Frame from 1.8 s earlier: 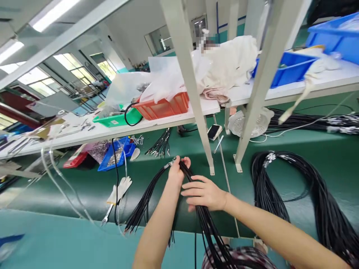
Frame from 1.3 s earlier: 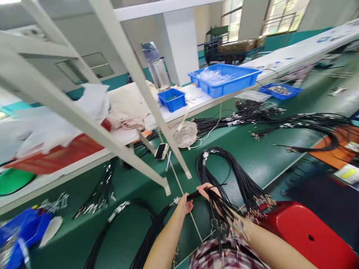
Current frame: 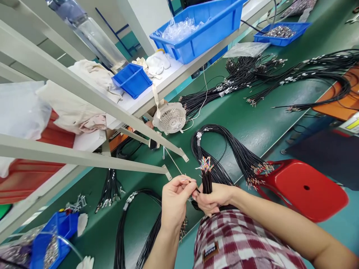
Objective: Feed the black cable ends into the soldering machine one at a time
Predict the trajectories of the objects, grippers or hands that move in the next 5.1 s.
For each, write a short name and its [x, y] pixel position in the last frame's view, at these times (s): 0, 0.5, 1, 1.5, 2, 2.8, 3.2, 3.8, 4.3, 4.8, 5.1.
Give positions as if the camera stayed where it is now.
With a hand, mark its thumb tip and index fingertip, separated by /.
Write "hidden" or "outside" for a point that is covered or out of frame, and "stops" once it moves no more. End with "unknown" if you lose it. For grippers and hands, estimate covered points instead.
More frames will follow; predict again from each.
black cable bundle with white labels: [203, 200] [203, 191] [205, 190] [204, 191] [203, 190] [202, 192] [202, 193] [202, 203] stops
left hand: [197, 181]/[191, 186] [199, 175]/[195, 171] [197, 175]/[194, 173] [197, 176]/[191, 176] [192, 177]/[191, 177] [193, 177]/[190, 180] [191, 176]/[190, 179] [193, 185]/[186, 169] [200, 184]/[198, 181] [191, 181]/[191, 178] [195, 185]/[190, 187]
right hand: [199, 199]/[211, 204] [200, 195]/[209, 204] [197, 199]/[211, 202] [194, 199]/[209, 203] [194, 197]/[206, 202] [191, 200]/[205, 205] [190, 201]/[204, 204] [197, 195]/[197, 191] [196, 198]/[192, 193] [198, 181]/[199, 185] [199, 179]/[199, 185]

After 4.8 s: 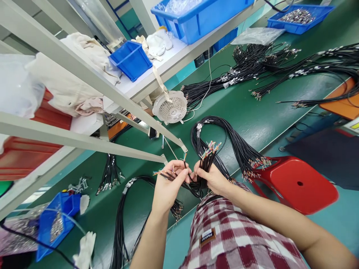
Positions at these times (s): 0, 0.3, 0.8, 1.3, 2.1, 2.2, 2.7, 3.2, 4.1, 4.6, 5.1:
black cable bundle with white labels: [197, 190] [197, 191] [196, 190] [192, 178] [200, 185] [201, 186] [192, 180] [193, 181] [192, 183] [191, 185] [195, 192]
clear plastic wrap strip: hidden hidden hidden hidden [201, 182] [203, 181] [194, 179] [194, 180] [193, 174] [199, 180] [146, 69]
left hand: [190, 169]/[189, 166] [192, 173]/[187, 175] [194, 170]/[187, 174] [195, 188]/[193, 178] [202, 193]/[198, 186] [202, 193]/[198, 178] [198, 188]/[196, 181] [200, 191]/[200, 186] [202, 191]/[200, 187] [202, 190]/[200, 177] [207, 158]/[209, 156]
right hand: [196, 170]/[197, 174] [197, 167]/[197, 173] [195, 169]/[195, 175] [238, 127]/[238, 148] [192, 170]/[193, 171] [196, 174]/[199, 172] [199, 184]/[204, 191] [203, 174]/[205, 174] [206, 165]/[202, 163] [211, 188]/[214, 194] outside/[128, 9]

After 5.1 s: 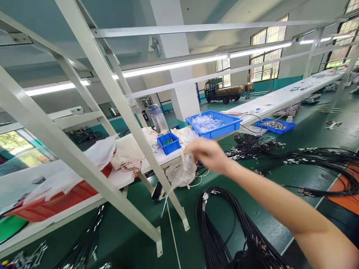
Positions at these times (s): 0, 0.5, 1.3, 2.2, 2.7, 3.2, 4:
black cable bundle with white labels: outside outside outside [174, 254] [173, 252] outside outside
left hand: [212, 241]/[214, 238] outside [159, 267]/[153, 263] outside outside [181, 246]/[180, 247] outside
right hand: [194, 146]/[185, 147] [215, 238]/[202, 211] [213, 210]/[213, 202] outside [190, 220]/[191, 224] outside outside

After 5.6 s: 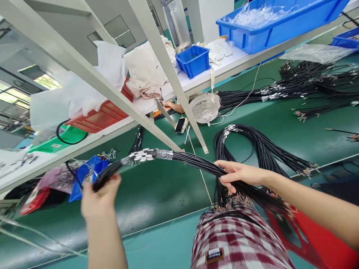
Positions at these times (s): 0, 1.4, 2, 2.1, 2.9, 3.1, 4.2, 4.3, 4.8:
black cable bundle with white labels: [154, 155] [216, 199] [210, 201] [211, 201] [219, 202] stops
right hand: [221, 181]/[212, 173] [212, 177]/[209, 176] [214, 178]/[211, 177] [214, 179]/[211, 176] [218, 175]/[216, 174] [219, 175]/[216, 173] [214, 183]/[213, 178] stops

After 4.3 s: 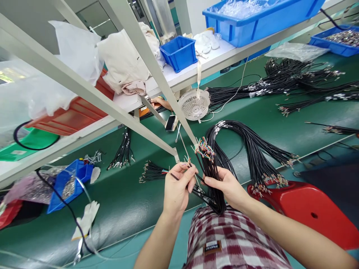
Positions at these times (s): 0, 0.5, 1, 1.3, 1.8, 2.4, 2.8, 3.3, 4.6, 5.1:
black cable bundle with white labels: [206, 198] [208, 199] [209, 197] [208, 196] [210, 197] [212, 187] [212, 187] [213, 190] [226, 192] [227, 194]
clear plastic wrap strip: hidden hidden hidden hidden hidden [214, 184] [213, 184] [214, 188] [227, 189] [228, 191]
left hand: [195, 166]/[192, 171] [194, 167]/[194, 170] [198, 166]/[196, 166] [195, 166]/[196, 167] [213, 206]/[213, 185] [217, 192]/[213, 198] [219, 193]/[216, 196] [221, 195]/[216, 199] [234, 197]/[231, 199] [235, 198]/[232, 200]
right hand: [204, 180]/[203, 175] [205, 180]/[203, 176] [202, 183]/[196, 170] [203, 180]/[196, 168] [239, 160]/[241, 169] [225, 164]/[227, 165] [215, 177]/[215, 177] [214, 180]/[215, 182] [232, 192]/[231, 186] [232, 197]/[232, 202]

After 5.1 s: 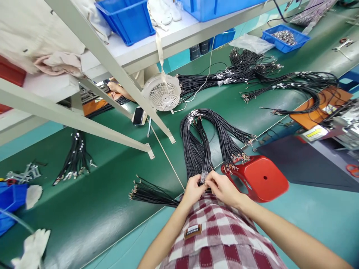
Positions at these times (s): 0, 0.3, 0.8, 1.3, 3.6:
black cable bundle with white labels: [203, 179] [203, 178] [198, 182] [198, 181] [195, 179]
left hand: [210, 182]/[208, 184] [208, 178]/[207, 181] [201, 172]/[205, 180] [195, 177]/[200, 175] [203, 176]/[201, 176]
right hand: [207, 182]/[207, 186] [206, 183]/[206, 187] [210, 170]/[207, 167] [209, 171]/[207, 171] [201, 98]/[187, 79]

